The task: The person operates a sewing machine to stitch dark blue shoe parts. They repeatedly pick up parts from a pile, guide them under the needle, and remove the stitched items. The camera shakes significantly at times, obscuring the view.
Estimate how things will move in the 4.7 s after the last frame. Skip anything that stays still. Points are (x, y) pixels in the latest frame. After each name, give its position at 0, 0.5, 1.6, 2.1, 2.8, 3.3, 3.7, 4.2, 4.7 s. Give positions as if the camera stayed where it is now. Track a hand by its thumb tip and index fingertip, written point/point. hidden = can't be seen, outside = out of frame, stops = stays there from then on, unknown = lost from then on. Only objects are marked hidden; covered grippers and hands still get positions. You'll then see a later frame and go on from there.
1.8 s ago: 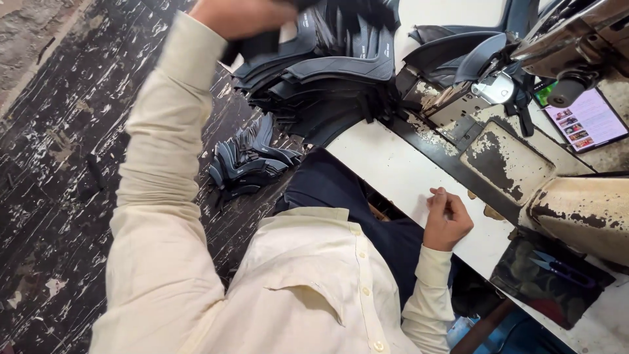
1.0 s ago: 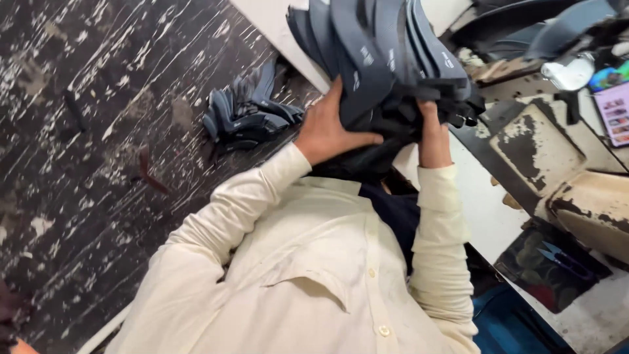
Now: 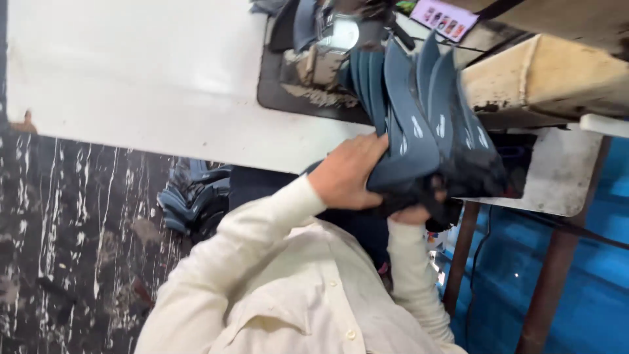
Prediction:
stack of dark blue shoe parts: (428, 133) (416, 119) (472, 119) (437, 120) (439, 118) (449, 136) (439, 128) (447, 127) (473, 120)
left hand: (380, 197)/(390, 133) (396, 187)/(381, 127) (438, 178)/(436, 134) (434, 193)/(412, 149) (442, 186)/(416, 141) (409, 186)/(397, 146) (429, 167)/(414, 129) (401, 182)/(387, 139) (370, 120)/(351, 73)
right hand: (445, 186)/(435, 160) (437, 162)/(423, 149) (472, 124)/(527, 93) (413, 132)/(461, 64) (418, 131)/(454, 71) (466, 133)/(480, 97) (427, 118)/(464, 55) (455, 104)/(478, 79) (387, 142)/(397, 115)

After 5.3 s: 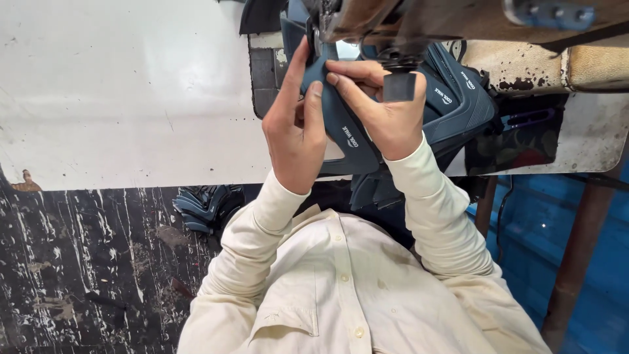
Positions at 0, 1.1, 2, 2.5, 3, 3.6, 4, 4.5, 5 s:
dark blue curved shoe part: (344, 130) (308, 53) (313, 38) (303, 31) (300, 31) (310, 54) (304, 49) (313, 48) (307, 18)
left hand: (315, 87)/(299, 45) (306, 55)/(295, 4) (307, 46)/(311, 27) (300, 40)/(303, 26) (306, 46)/(307, 26) (322, 69)/(314, 38) (314, 87)/(289, 43) (311, 100)/(288, 46) (312, 65)/(299, 16)
right hand: (338, 79)/(334, 62) (335, 74)/(333, 61) (539, 103)/(537, 85) (612, 131)/(616, 127) (622, 133)/(625, 125) (365, 88)/(362, 68) (331, 75)/(329, 58) (439, 57)/(457, 44) (422, 117)/(455, 82)

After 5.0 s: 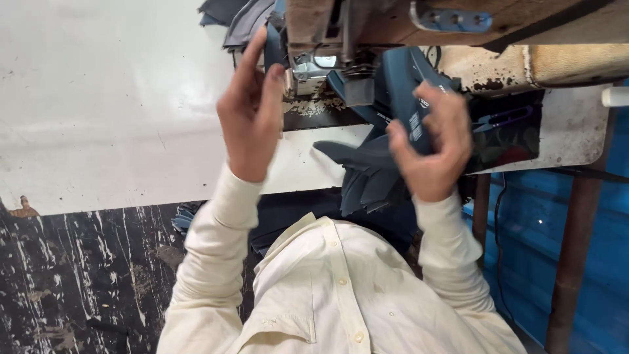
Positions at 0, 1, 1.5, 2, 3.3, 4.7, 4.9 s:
dark blue curved shoe part: (411, 123) (312, 137) (292, 111) (284, 68) (260, 56) (286, 75) (289, 77)
left hand: (284, 83)/(267, 40) (299, 115)/(266, 74) (283, 120)/(266, 76) (280, 69)/(264, 26) (275, 60)/(270, 42) (288, 85)/(281, 62) (290, 91)/(279, 61)
right hand: (393, 125)/(418, 91) (312, 92)/(307, 77) (308, 92)/(305, 78) (308, 89)/(306, 77) (589, 142)/(590, 122) (339, 103)/(333, 86) (309, 94)/(307, 78)

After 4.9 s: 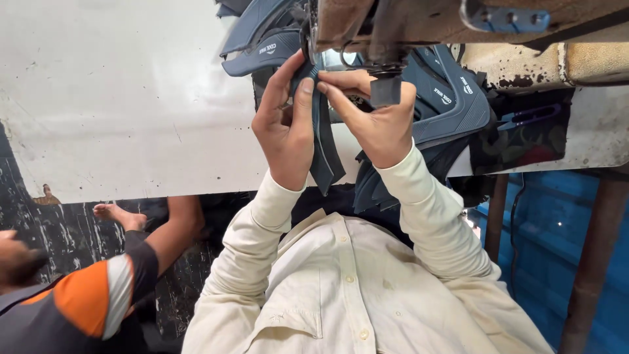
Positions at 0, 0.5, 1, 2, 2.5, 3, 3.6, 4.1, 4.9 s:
dark blue curved shoe part: (307, 71) (308, 81) (304, 63) (292, 52) (292, 52) hidden hidden hidden hidden
dark blue curved shoe part: hidden hidden hidden (466, 103) (335, 164) (330, 145) (303, 105) (301, 65) (285, 52)
left hand: (308, 85)/(298, 54) (323, 138)/(286, 92) (303, 97)/(281, 46) (333, 139)/(328, 118) (311, 132)/(291, 98) (312, 108)/(287, 68) (295, 104)/(278, 61) (297, 55)/(278, 13) (289, 57)/(291, 47)
right hand: (327, 89)/(325, 73) (327, 85)/(325, 72) (342, 88)/(339, 76) (446, 102)/(473, 62) (335, 116)/(332, 88) (329, 96)/(325, 81) (323, 92)/(320, 79) (327, 88)/(324, 77) (616, 133)/(608, 131)

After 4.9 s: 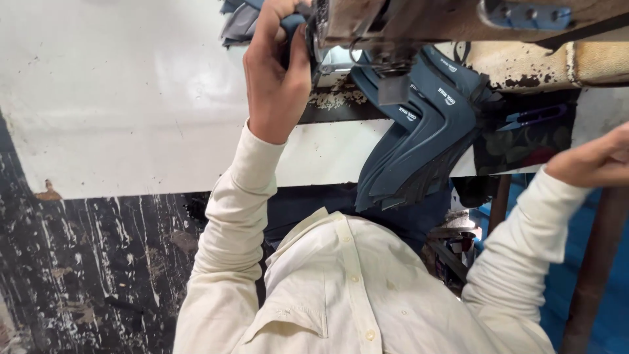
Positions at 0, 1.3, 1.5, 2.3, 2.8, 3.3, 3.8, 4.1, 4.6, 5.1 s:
dark blue curved shoe part: (300, 29) (316, 62) (323, 55) (312, 46) (327, 41) (327, 41) (327, 41) (327, 41) (327, 41) hidden
dark blue curved shoe part: hidden hidden hidden (451, 99) (447, 85) (440, 69) (460, 59) (460, 80) (365, 167) (356, 146)
left hand: (304, 34)/(307, 23) (327, 75)/(314, 41) (327, 79)/(307, 39) (314, 70)/(296, 20) (391, 152)/(382, 128) (428, 173)/(399, 118) (409, 153)/(394, 119) (410, 155)/(398, 120) (347, 128)/(327, 86) (336, 94)/(317, 62)
right hand: outside/(620, 127) (345, 76)/(341, 60) (344, 75)/(341, 59) (440, 107)/(457, 83) (417, 120)/(454, 79) (427, 92)/(446, 61) (472, 80)/(488, 94) (472, 109)/(496, 100) (369, 115)/(371, 85) (356, 90)/(352, 75)

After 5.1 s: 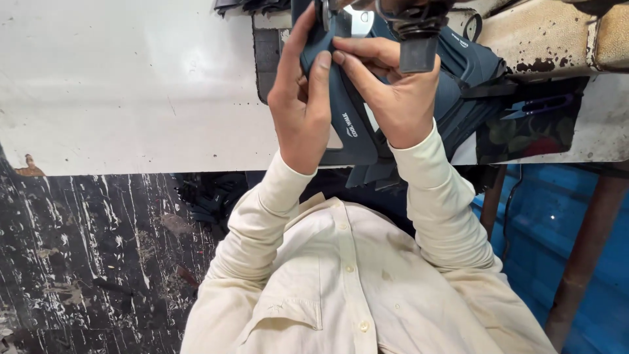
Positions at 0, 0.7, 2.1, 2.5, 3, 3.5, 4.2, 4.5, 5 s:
dark blue curved shoe part: (344, 120) (320, 72) (305, 10) (310, 27) (312, 30) (311, 39) (303, 12) outside (272, 14)
dark blue curved shoe part: hidden hidden hidden hidden hidden hidden (429, 73) (453, 83) (328, 159)
left hand: (324, 61)/(302, 20) (308, 75)/(297, 27) (309, 14)/(309, 2) (318, 42)/(318, 9) (320, 36)/(317, 19) (318, 61)/(291, 21) (307, 49)/outside (300, 64)/(257, 21) (305, 128)/(270, 97)
right hand: (345, 56)/(341, 38) (341, 54)/(340, 38) (622, 138)/(605, 142) (617, 145)/(600, 148) (423, 97)/(426, 75) (337, 54)/(335, 38) (412, 88)/(431, 63) (440, 111)/(457, 93) (354, 128)/(371, 104)

